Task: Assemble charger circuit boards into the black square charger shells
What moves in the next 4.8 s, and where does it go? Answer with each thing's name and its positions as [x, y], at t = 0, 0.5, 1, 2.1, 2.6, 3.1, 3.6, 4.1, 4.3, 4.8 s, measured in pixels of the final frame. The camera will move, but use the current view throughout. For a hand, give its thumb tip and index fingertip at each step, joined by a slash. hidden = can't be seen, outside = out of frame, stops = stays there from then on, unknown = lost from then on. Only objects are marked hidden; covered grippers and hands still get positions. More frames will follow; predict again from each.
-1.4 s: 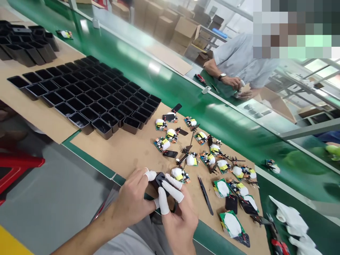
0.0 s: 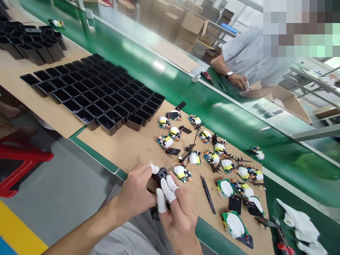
black charger shell with board and plug cover: [158, 180] [160, 180] [162, 181] [181, 193] [178, 193] [166, 183] [166, 181] [163, 174] [169, 177] [164, 176]
left hand: [153, 183]/[157, 179] [158, 184]/[160, 182] [156, 185]/[159, 190] [160, 197]/[151, 158] [156, 195]/[154, 165] [151, 180]/[153, 166] [155, 183]/[167, 179] [142, 157]/[146, 150] stops
right hand: [163, 192]/[158, 182] [162, 182]/[161, 182] [165, 194]/[161, 182] [192, 195]/[186, 184] [190, 194]/[187, 190] [169, 195]/[166, 185] [173, 198]/[164, 187] [168, 186]/[161, 179] [171, 188]/[169, 179] [167, 184]/[165, 174]

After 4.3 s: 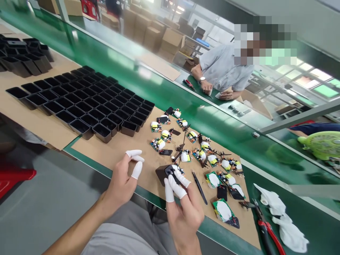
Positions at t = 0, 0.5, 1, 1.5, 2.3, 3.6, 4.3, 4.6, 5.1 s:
black charger shell with board and plug cover: [165, 174] [160, 175] [156, 179] [158, 179] [159, 175] [161, 177] [173, 192] [170, 189] [162, 183]
left hand: [138, 161]/[141, 154] [138, 161]/[139, 153] [140, 162]/[140, 154] [141, 162]/[140, 154] [143, 164]/[142, 156] [143, 164]/[143, 159] [146, 169]/[146, 164] [147, 173]/[148, 166] [160, 199]/[160, 167]
right hand: [167, 184]/[165, 176] [163, 181]/[161, 172] [160, 187]/[156, 184] [164, 191]/[159, 179] [167, 188]/[161, 181] [162, 185]/[161, 177] [179, 191]/[172, 181] [179, 188]/[171, 178] [173, 183]/[162, 178]

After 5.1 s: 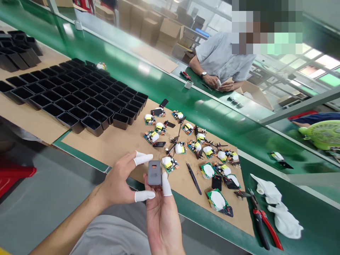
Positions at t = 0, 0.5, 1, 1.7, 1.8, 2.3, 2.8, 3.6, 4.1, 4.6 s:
black charger shell with board and plug cover: [155, 174] [150, 178] [188, 165] [227, 168] [229, 167] [225, 153] [221, 155] [204, 166] [202, 183] [203, 180]
black tweezers: [194, 178] [194, 178] [194, 178] [194, 178] [194, 178] [194, 178] [194, 178] [194, 178] [221, 204] [236, 223]
left hand: [153, 189]/[152, 158] [150, 187]/[149, 168] [177, 168]/[182, 161] [222, 181]/[226, 164] [227, 179]/[230, 162] [215, 159]/[220, 149] [213, 161]/[217, 151] [207, 177]/[202, 161] [198, 190]/[205, 171] [200, 188]/[209, 169]
right hand: [165, 173]/[156, 169] [163, 175]/[161, 176] [202, 158]/[206, 155] [258, 154]/[245, 151] [260, 156]/[246, 153] [232, 161]/[241, 152] [230, 161]/[241, 152] [217, 200]/[212, 193] [231, 219]/[224, 209] [242, 225]/[238, 214]

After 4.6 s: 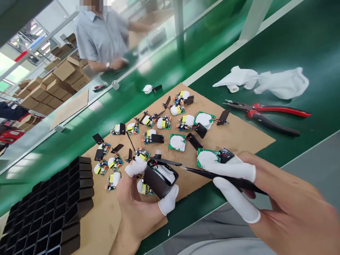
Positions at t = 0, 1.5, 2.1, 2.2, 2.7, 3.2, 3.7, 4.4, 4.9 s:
black charger shell with board and plug cover: [159, 178] [170, 185] [171, 187] [170, 186] [170, 187] stops
black tweezers: [223, 180] [235, 197] [232, 194] [231, 194] [227, 191] [226, 193] [229, 194] [233, 197] [234, 197]
left hand: [170, 183]/[148, 167] [176, 193]/[155, 173] [181, 194]/[157, 173] [181, 194]/[156, 172] [181, 195]/[158, 171] [181, 196]/[158, 170] [178, 195]/[156, 171] [179, 193]/[157, 170] [182, 196]/[161, 172]
right hand: [224, 181]/[211, 173] [231, 192]/[213, 183] [228, 191]/[212, 185] [228, 190]/[212, 184] [223, 187]/[209, 184] [228, 188]/[205, 185] [233, 188]/[238, 209] [232, 190]/[218, 195] [227, 190]/[228, 203]

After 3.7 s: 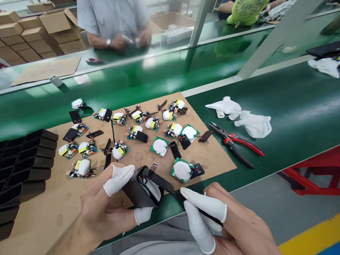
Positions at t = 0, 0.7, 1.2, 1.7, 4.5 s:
left hand: [146, 195]/[133, 168] [148, 194]/[135, 168] [149, 196]/[138, 171] [146, 195]/[138, 170] [3, 118]/outside
right hand: [197, 200]/[197, 220] [195, 201]/[184, 204] [192, 200]/[190, 213] [193, 199]/[192, 215] unknown

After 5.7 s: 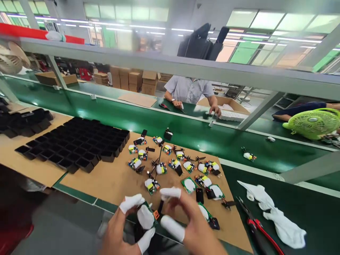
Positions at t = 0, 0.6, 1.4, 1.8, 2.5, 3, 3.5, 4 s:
green circuit board with white paste and plug cover: [147, 216] [170, 219] [174, 215] [175, 209] [167, 199] [160, 201] [150, 193] [133, 203]
black square charger shell: [106, 156] [106, 156] [106, 156] [106, 156] [104, 156] [128, 200] [131, 205] [137, 217]
left hand: [144, 229]/[141, 201] [164, 228]/[155, 215] outside/[170, 227] unknown
right hand: [162, 209]/[162, 190] [167, 224]/[167, 204] [161, 215]/[168, 196] [164, 207]/[175, 193] [180, 202]/[177, 199] [165, 213]/[174, 203] [161, 203]/[162, 193] [147, 236]/[153, 210]

